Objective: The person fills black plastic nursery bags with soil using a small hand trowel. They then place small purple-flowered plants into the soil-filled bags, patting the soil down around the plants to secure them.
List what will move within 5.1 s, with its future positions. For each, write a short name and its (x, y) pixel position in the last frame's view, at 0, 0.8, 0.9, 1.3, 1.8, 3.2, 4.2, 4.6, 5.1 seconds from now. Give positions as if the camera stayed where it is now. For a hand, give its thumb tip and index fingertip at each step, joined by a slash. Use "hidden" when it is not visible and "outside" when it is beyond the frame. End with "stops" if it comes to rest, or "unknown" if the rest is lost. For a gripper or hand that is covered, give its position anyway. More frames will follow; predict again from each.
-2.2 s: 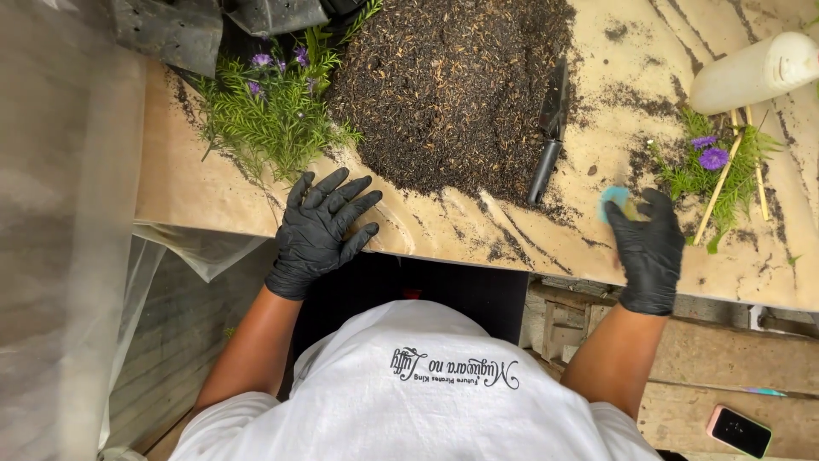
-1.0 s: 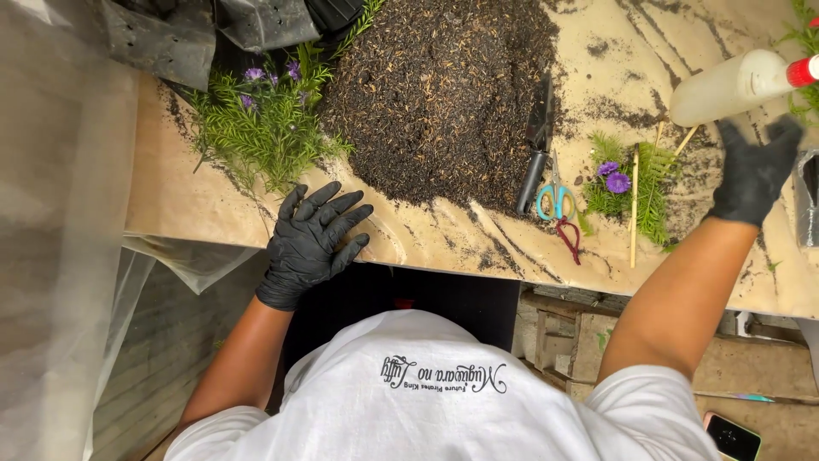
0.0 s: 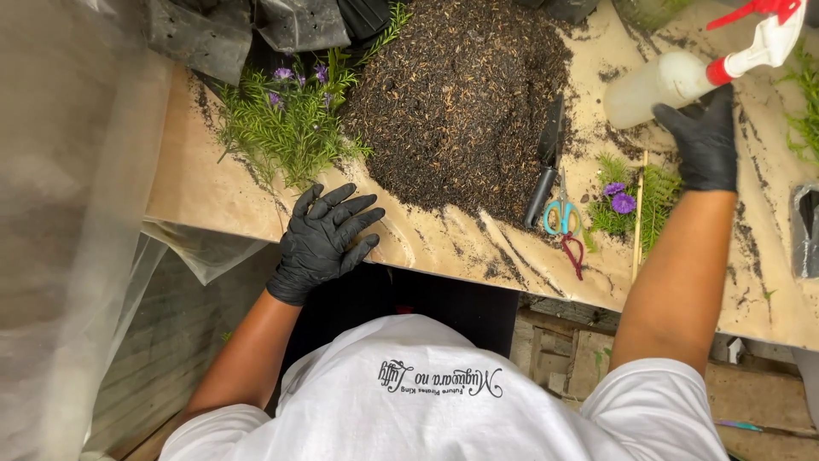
black hand trowel: (548, 159) (548, 159) (548, 159) (548, 159) (548, 159) (548, 159) (544, 156) (574, 154) (590, 204)
thin bamboo stick: (691, 161) (703, 146) (702, 145) (731, 176) (709, 222) (652, 216) (652, 232) stops
left hand: (373, 236)/(380, 211) (373, 232)/(381, 210) (372, 232)/(379, 211) (368, 235)/(376, 213) (367, 235)/(375, 213) (368, 237)/(375, 218) (370, 237)/(378, 207) (305, 171)/(311, 150) (298, 191)/(306, 156)
right hand: (658, 108)/(698, 74) (698, 164)/(688, 175) (678, 168)/(687, 170) (718, 214)/(714, 215) (680, 249)/(689, 244) (628, 255)/(634, 249) (523, 207)/(538, 175) (568, 203)/(585, 165) (600, 245)/(621, 211)

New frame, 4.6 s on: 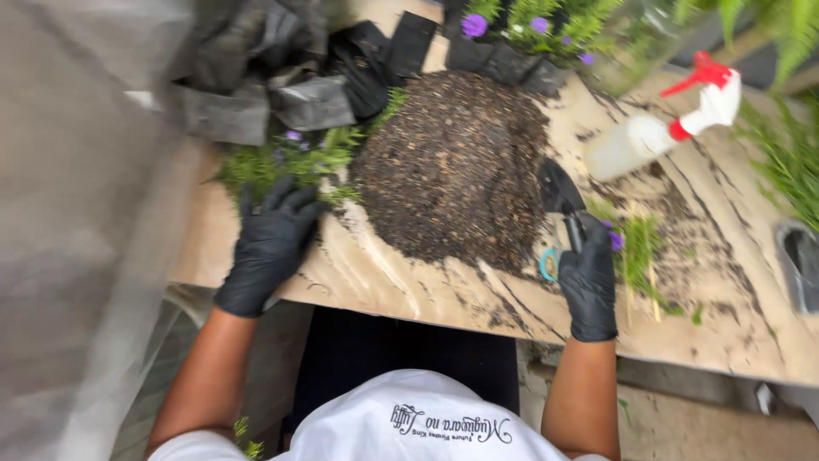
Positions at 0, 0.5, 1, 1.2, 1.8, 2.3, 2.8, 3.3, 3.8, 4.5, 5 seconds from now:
black hand trowel: (567, 207) (588, 252) (592, 259) (580, 259) (574, 225) (570, 243) (700, 263) (579, 242) (582, 244) (589, 229) (591, 297)
blue-handled scissors with red cord: (549, 262) (549, 262) (549, 262) (549, 262) (549, 262) (575, 273) (664, 301) (675, 301) stops
black plastic nursery bag: (311, 102) (311, 102) (311, 102) (311, 102) (311, 102) (311, 102) (311, 102) (311, 102) (325, 103) (352, 98) (400, 263)
left hand: (322, 233)/(327, 214) (320, 251)/(328, 220) (339, 273)/(352, 251) (346, 270)/(360, 252) (324, 266)/(337, 249) (327, 262)/(339, 244) (315, 262)/(333, 244) (322, 229)/(329, 202) (291, 89)/(308, 64) (296, 106)/(299, 81) (358, 251)/(352, 250)
right hand: (568, 252)/(579, 216) (603, 290)/(617, 257) (596, 299)/(596, 282) (582, 291)/(591, 273) (572, 263)/(593, 251) (577, 283)/(594, 276) (676, 290)/(698, 306) (571, 281)/(591, 270) (573, 285)/(591, 278) (600, 269)/(600, 260) (616, 324)/(610, 324)

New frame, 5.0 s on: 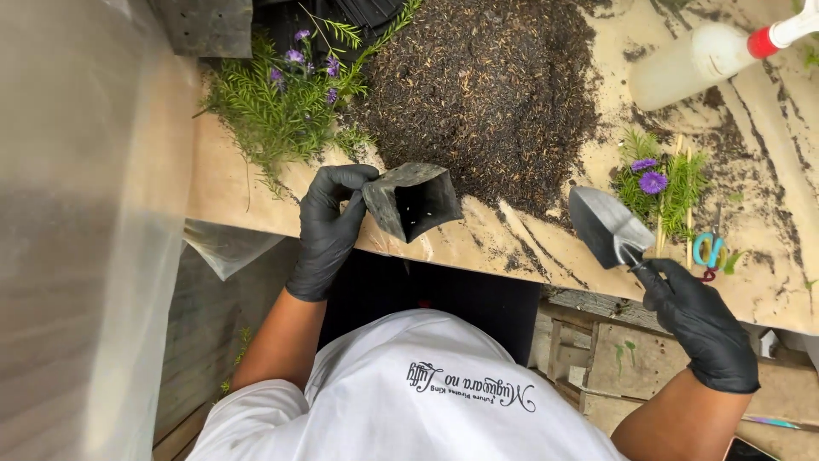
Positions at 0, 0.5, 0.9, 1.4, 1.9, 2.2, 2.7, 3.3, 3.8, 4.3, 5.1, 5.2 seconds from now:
black hand trowel: (619, 243) (589, 209) (620, 187) (605, 231) (606, 178) (639, 206) (580, 208) (602, 189) (592, 186) (538, 177) (457, 168) (487, 164)
black plastic nursery bag: (412, 201) (416, 187) (416, 183) (421, 182) (418, 185) (419, 185) (417, 186) (436, 192) (448, 181) (445, 179) (428, 183) (431, 184)
left hand: (367, 186)/(360, 185) (376, 185)/(372, 178) (364, 187)/(369, 176) (371, 188)/(371, 179) (369, 187)/(371, 177) (369, 188)/(373, 178) (367, 189)/(373, 176) (387, 188)/(393, 184) (398, 182)/(410, 172) (398, 180)/(410, 169) (418, 225)/(397, 142) (416, 221)/(385, 135)
right hand: (642, 272)/(635, 271) (603, 228)/(606, 246) (639, 215)/(654, 202) (620, 254)/(630, 271) (612, 197)/(631, 202) (658, 236)/(667, 244) (588, 217)/(602, 255) (620, 212)/(614, 213) (623, 215)/(617, 208) (573, 194)/(569, 190) (531, 156)/(531, 184) (554, 161)/(576, 168)

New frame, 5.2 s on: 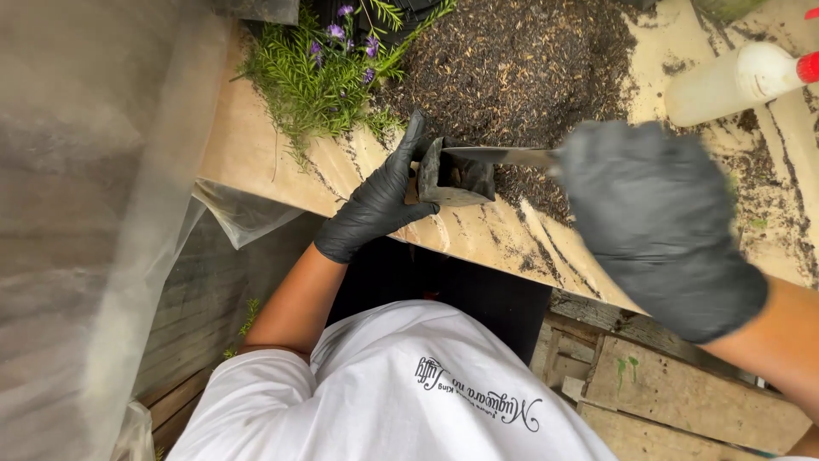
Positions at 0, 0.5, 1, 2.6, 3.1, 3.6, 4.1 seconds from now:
black hand trowel: (518, 156) (626, 269) (578, 208) (535, 164) (649, 151) (631, 185) (617, 181)
left hand: (436, 208)/(417, 117) (437, 210)/(424, 124) (438, 205)/(426, 123) (442, 207)/(431, 124) stops
right hand: (588, 159)/(610, 168) (643, 287)/(642, 314) (590, 220)/(593, 241) (563, 179)/(584, 168) (675, 177)/(695, 189) (640, 196)/(644, 200) (651, 224)/(643, 227)

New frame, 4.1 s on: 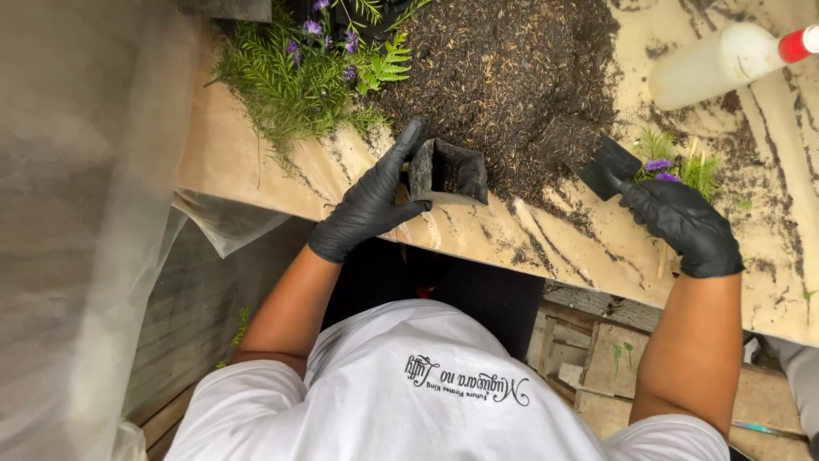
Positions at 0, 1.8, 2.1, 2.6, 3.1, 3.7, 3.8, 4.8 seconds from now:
black hand trowel: (607, 166) (524, 154) (517, 159) (645, 201) (568, 189) (595, 180) (588, 170) (527, 158)
right hand: (642, 208)/(634, 212) (551, 164)/(584, 152) (562, 150)/(591, 167) (659, 210)/(677, 234) (594, 215)/(590, 226) (616, 206)/(613, 215) (624, 204)/(609, 194) (563, 176)/(586, 165)

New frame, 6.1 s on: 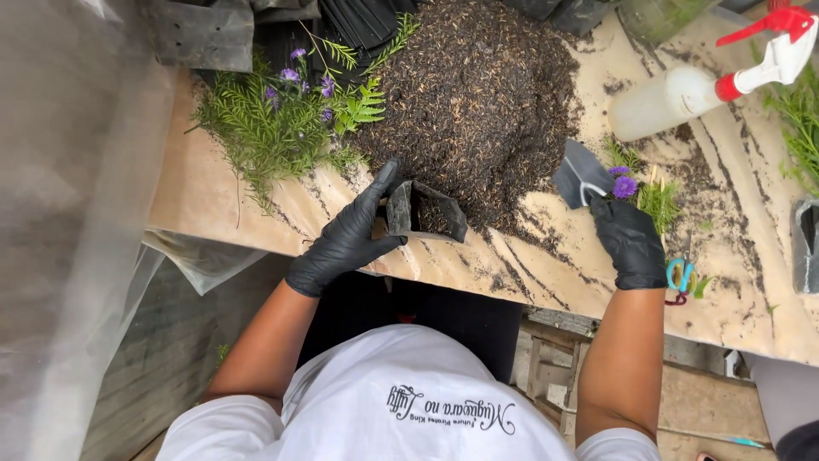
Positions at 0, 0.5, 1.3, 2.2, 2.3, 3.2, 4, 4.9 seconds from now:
black hand trowel: (585, 182) (558, 211) (534, 201) (460, 199) (452, 201) (470, 256) (467, 235) (460, 232)
black plastic nursery bag: (425, 213) (426, 214) (428, 212) (427, 210) (427, 210) (440, 233) (435, 226) (434, 220)
left hand: (405, 239)/(394, 164) (403, 242)/(392, 166) (408, 239)/(394, 165) (409, 243)/(396, 167) (409, 242)/(395, 168) (427, 252)/(419, 181) (426, 246)/(416, 175) (433, 256)/(412, 179)
right hand: (598, 199)/(597, 221) (585, 239)/(573, 228) (569, 220)/(561, 227) (511, 208)/(495, 182) (499, 219)/(465, 182) (521, 272)/(526, 246) (494, 261)/(507, 232) (486, 235)/(485, 209)

